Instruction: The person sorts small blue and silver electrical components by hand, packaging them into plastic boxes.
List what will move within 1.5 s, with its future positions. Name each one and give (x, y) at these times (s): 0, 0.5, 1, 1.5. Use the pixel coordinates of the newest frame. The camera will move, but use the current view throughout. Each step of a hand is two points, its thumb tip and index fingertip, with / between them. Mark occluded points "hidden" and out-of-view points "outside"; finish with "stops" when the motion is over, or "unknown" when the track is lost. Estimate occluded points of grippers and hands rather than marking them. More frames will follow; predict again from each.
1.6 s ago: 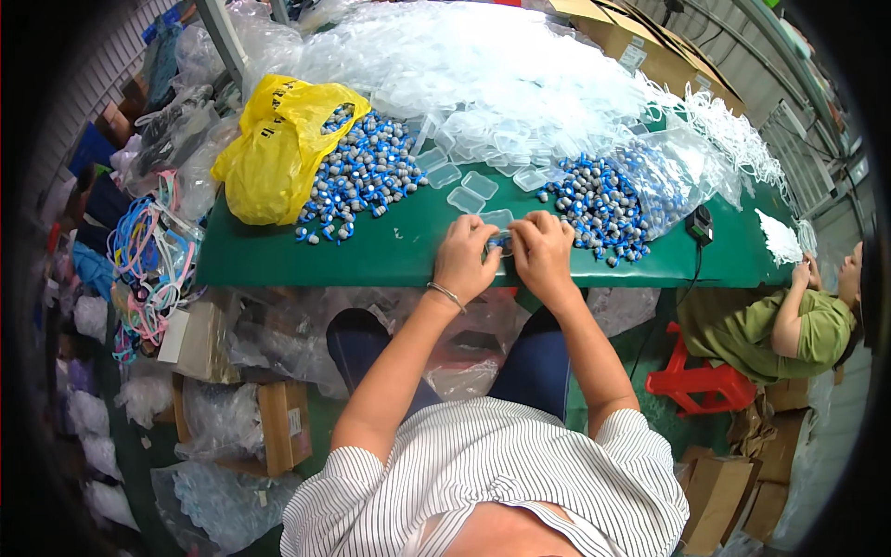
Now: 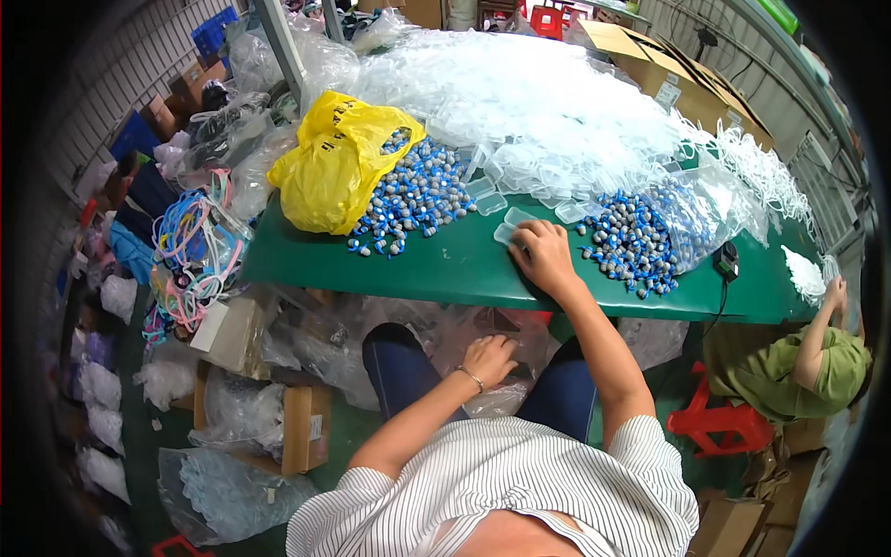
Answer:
clear hinged plastic box: (512, 227) (519, 258) stops
left hand: (516, 357)/(513, 344) (461, 214)/(460, 204) (472, 251)/(471, 243) (509, 266)/(509, 257)
right hand: (514, 252)/(517, 237) (526, 285)/(529, 271) (583, 226)/(581, 226) (529, 269)/(532, 264)

